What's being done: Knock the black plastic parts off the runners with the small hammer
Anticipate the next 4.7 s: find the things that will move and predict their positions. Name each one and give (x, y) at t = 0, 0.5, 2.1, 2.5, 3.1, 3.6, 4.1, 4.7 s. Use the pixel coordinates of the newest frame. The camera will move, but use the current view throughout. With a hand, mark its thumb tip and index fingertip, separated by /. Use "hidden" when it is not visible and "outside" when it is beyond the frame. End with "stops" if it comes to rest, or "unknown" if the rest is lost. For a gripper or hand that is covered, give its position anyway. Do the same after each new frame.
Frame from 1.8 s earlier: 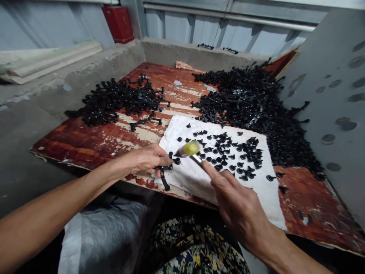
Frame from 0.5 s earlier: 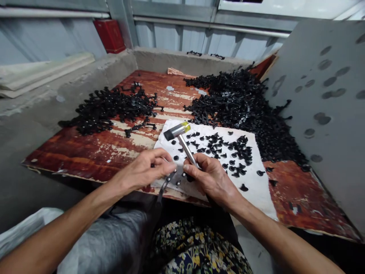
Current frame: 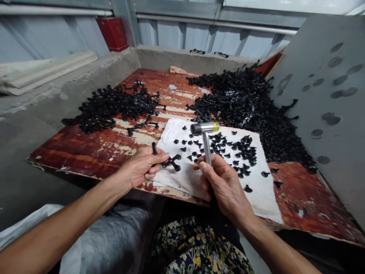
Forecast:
small hammer with yellow tip: (208, 157) (213, 171) (197, 158) (205, 152) (202, 154) (205, 152) (208, 154) (204, 157)
black branched plastic runner: (166, 161) (169, 157) hidden (172, 153) (172, 154) (170, 155) (171, 155) (166, 160)
right hand: (198, 162)/(198, 165) (205, 174)/(204, 177) (217, 180)/(200, 153) (221, 175)/(206, 150) (220, 178)/(204, 150) (223, 177)/(208, 149) (218, 177)/(204, 150) (228, 177)/(205, 157)

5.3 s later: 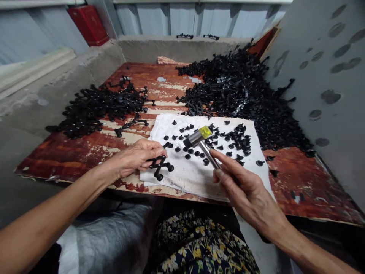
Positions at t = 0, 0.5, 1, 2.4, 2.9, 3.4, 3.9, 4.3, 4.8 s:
small hammer with yellow tip: (214, 162) (218, 171) (218, 171) (192, 147) (191, 147) (203, 155) (212, 168) (225, 171) (225, 172)
black branched plastic runner: (159, 163) (167, 163) (168, 162) (162, 158) (163, 159) (178, 173) (186, 168) (179, 170) (183, 166)
left hand: (171, 153)/(165, 158) (181, 152)/(173, 160) (182, 152)/(173, 159) (171, 152)/(160, 154) (172, 152)/(160, 155) (182, 161)/(176, 163) (189, 164)/(180, 176) (194, 168)/(180, 171) (184, 166)/(180, 169)
right hand: (220, 171)/(207, 152) (220, 177)/(212, 160) (220, 177)/(211, 161) (219, 166)/(195, 143) (220, 171)/(196, 144) (194, 160)/(197, 163) (205, 174)/(202, 180) (219, 176)/(217, 185) (219, 176)/(217, 183)

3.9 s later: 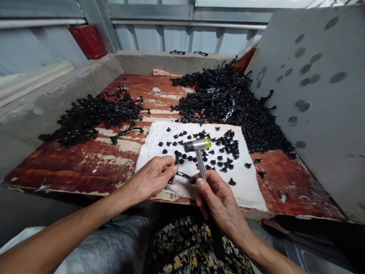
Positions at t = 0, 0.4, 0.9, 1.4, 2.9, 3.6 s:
small hammer with yellow tip: (202, 171) (215, 174) (215, 174) (215, 174) (199, 161) (202, 159)
black branched plastic runner: (179, 172) (172, 174) (177, 170) (175, 170) (172, 165) (172, 167)
left hand: (182, 168)/(173, 180) (186, 171)/(174, 175) (178, 170)/(174, 173) (177, 166)/(174, 172) (170, 166)/(165, 167) (169, 167)/(163, 169)
right hand: (196, 177)/(194, 183) (209, 179)/(208, 187) (209, 178)/(208, 185) (210, 178)/(209, 185) (221, 184)/(199, 157) (224, 185)/(204, 154)

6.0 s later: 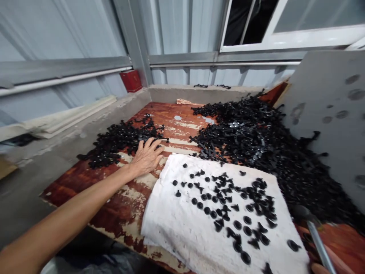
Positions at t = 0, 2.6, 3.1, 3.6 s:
black branched plastic runner: hidden hidden (229, 131) (228, 151)
left hand: (159, 154)/(164, 150) (228, 143)/(220, 120) (224, 134)/(226, 130) (221, 151)/(220, 145)

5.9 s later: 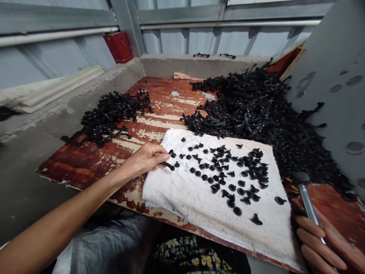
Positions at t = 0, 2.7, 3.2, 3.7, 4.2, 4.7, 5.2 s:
small hammer with yellow tip: hidden (256, 200) (184, 153) (183, 153) (187, 144) (189, 148) (197, 177)
black branched plastic runner: (167, 161) (166, 160) (165, 159) (164, 160) (164, 160) (164, 161) (155, 158)
left hand: (171, 158)/(165, 162) (168, 156)/(162, 164) (168, 157)/(160, 163) (165, 159)/(151, 164) (167, 159)/(152, 162) (165, 160)/(152, 164) (163, 161)/(154, 164)

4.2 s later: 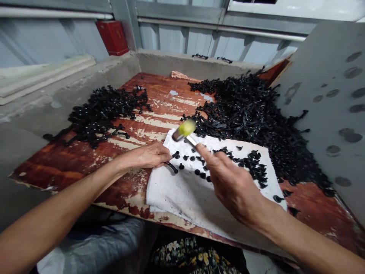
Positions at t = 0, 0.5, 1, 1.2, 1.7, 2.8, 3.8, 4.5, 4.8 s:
small hammer with yellow tip: (197, 146) (197, 150) (205, 179) (219, 186) (204, 187) (221, 198) (208, 177) (202, 176) (204, 160)
black branched plastic runner: (171, 162) (170, 163) (162, 161) (169, 163) (164, 162) (170, 168) (169, 169) (170, 168) (168, 172)
left hand: (173, 161)/(158, 164) (171, 162)/(158, 166) (171, 164)/(160, 167) (173, 162)/(167, 167) (168, 161)/(165, 169) (173, 167)/(169, 177) (172, 168)/(168, 178) (170, 167)/(169, 178) (168, 169)/(165, 181)
right hand: (214, 170)/(194, 145) (215, 174)/(195, 150) (231, 202)/(205, 177) (234, 206)/(214, 182) (229, 212)/(203, 182) (233, 217)/(217, 193) (229, 205)/(211, 173) (231, 207)/(205, 175) (224, 178)/(204, 157)

